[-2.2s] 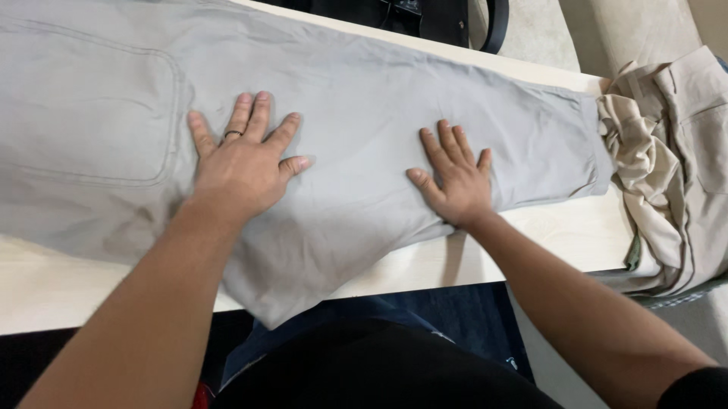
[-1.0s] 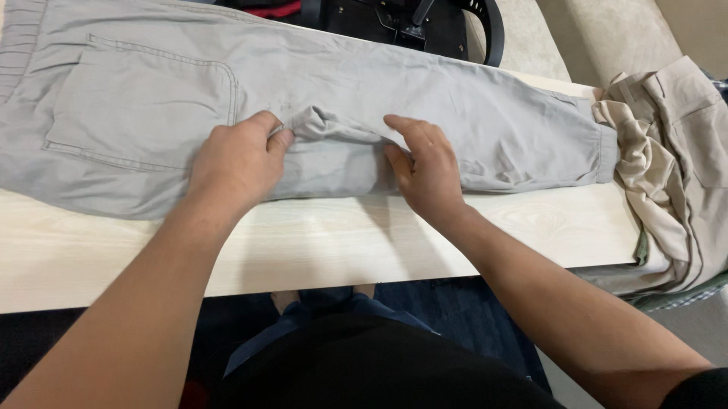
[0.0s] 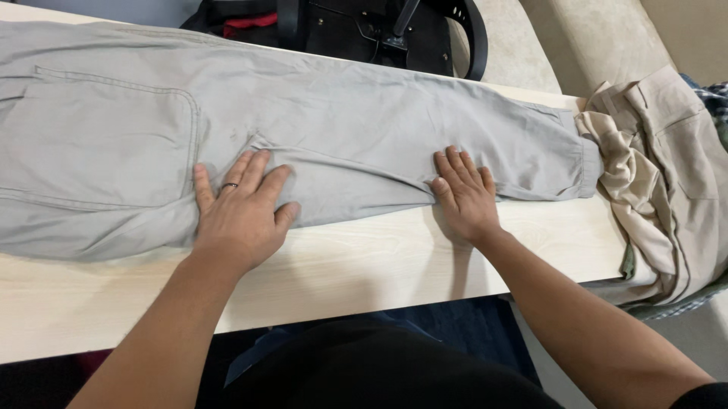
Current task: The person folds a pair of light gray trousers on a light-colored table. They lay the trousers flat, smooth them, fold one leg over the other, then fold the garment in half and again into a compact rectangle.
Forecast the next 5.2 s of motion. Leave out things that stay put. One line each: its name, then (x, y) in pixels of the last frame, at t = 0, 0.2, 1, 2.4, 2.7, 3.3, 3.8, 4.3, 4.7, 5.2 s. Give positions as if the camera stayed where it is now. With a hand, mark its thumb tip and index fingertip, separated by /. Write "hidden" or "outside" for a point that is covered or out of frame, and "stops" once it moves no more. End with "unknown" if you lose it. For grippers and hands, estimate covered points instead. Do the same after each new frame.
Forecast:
light gray trousers: (262, 142) (268, 141) (310, 135) (287, 141) (289, 143) (278, 138) (274, 145) (269, 146) (269, 145) (284, 150)
left hand: (295, 202)/(286, 168) (317, 192)/(301, 167) (421, 174)/(413, 157) (451, 132)/(432, 84) (380, 150)/(360, 93) (337, 126)/(337, 82) (407, 174)/(396, 145) (396, 173)/(387, 147) (406, 184)/(392, 157) (414, 196)/(407, 168)
right hand: (439, 178)/(442, 152) (472, 175)/(480, 153) (585, 154)/(572, 152) (484, 80)/(469, 81) (481, 74)/(475, 69) (428, 170)/(428, 136) (415, 181)/(417, 148) (445, 178)/(461, 152) (477, 184)/(477, 183) (440, 198)/(452, 164)

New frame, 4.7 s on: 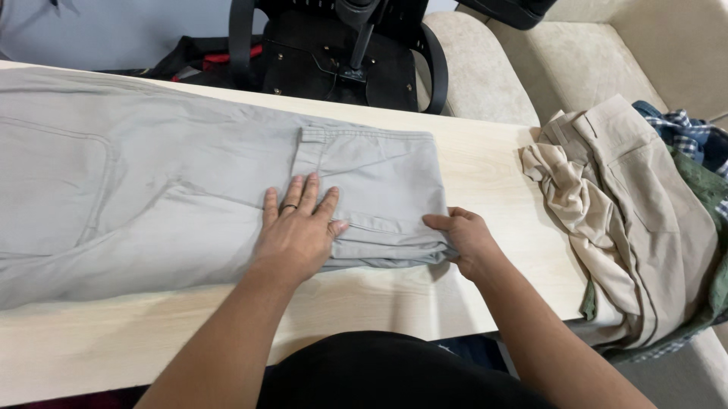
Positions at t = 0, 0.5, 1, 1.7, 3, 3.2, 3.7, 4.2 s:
light gray trousers: (210, 182) (223, 187) (222, 183) (235, 181) (165, 189) (173, 188) (184, 179) (174, 183)
left hand: (347, 219)/(339, 191) (357, 231)/(354, 201) (356, 230)/(358, 201) (361, 233)/(359, 204) (204, 187)/(224, 166) (237, 190)/(247, 123) (190, 203)/(201, 147) (195, 212)/(186, 188)
right hand: (430, 216)/(435, 214) (388, 232)/(402, 196) (409, 228)/(423, 198) (478, 221)/(484, 222) (277, 291)/(296, 214) (334, 247)/(353, 194) (368, 252)/(349, 201) (348, 258)/(328, 210)

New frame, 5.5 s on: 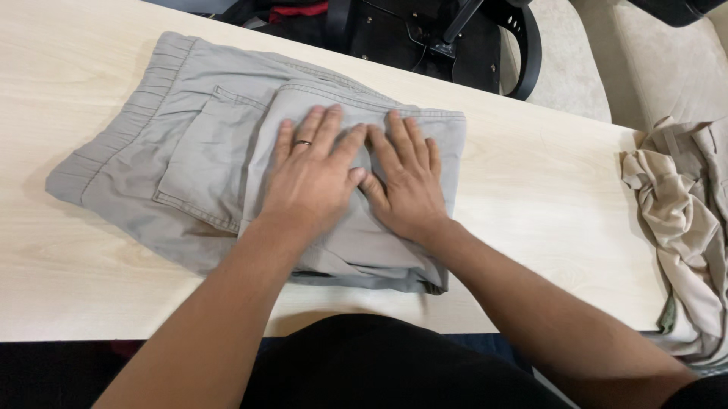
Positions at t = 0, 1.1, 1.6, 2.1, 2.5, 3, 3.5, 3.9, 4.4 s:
light gray trousers: (279, 170) (335, 168) (347, 176) (361, 171) (349, 172) (368, 185) (346, 183) (345, 187) (348, 191)
left hand: (344, 158)/(337, 116) (239, 146)/(168, 124) (264, 186)/(235, 180) (281, 164)/(247, 120) (372, 153)/(342, 153) (424, 141)/(423, 102) (406, 148)/(407, 115) (396, 139)/(374, 121) (383, 136)/(366, 124)
right hand: (375, 164)/(389, 122) (428, 201)/(418, 170) (389, 234)/(371, 186) (413, 240)/(398, 182) (418, 234)/(410, 189) (433, 263)/(468, 198) (511, 234)/(506, 196) (499, 250)/(491, 186) (481, 167)/(466, 125)

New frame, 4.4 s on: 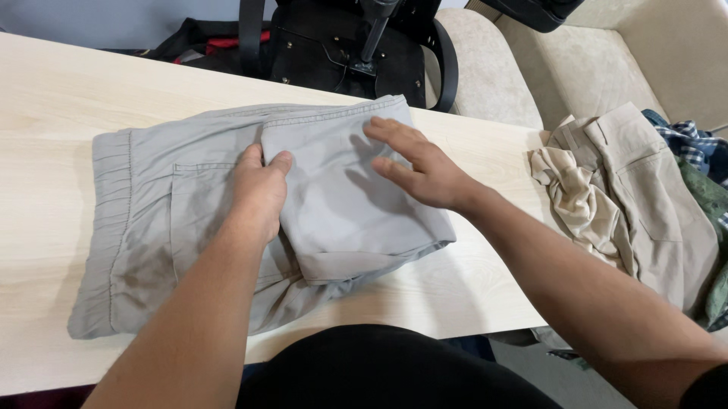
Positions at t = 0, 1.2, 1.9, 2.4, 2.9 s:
light gray trousers: (262, 210) (244, 215) (254, 204) (310, 185) (422, 165)
left hand: (286, 153)/(275, 143) (334, 192)/(325, 151) (156, 225)/(71, 219) (298, 174)/(283, 125) (390, 129)/(358, 121)
right hand: (382, 173)/(369, 134) (347, 208)/(345, 170) (270, 246)/(266, 202) (338, 163)/(296, 167) (479, 138)/(420, 141)

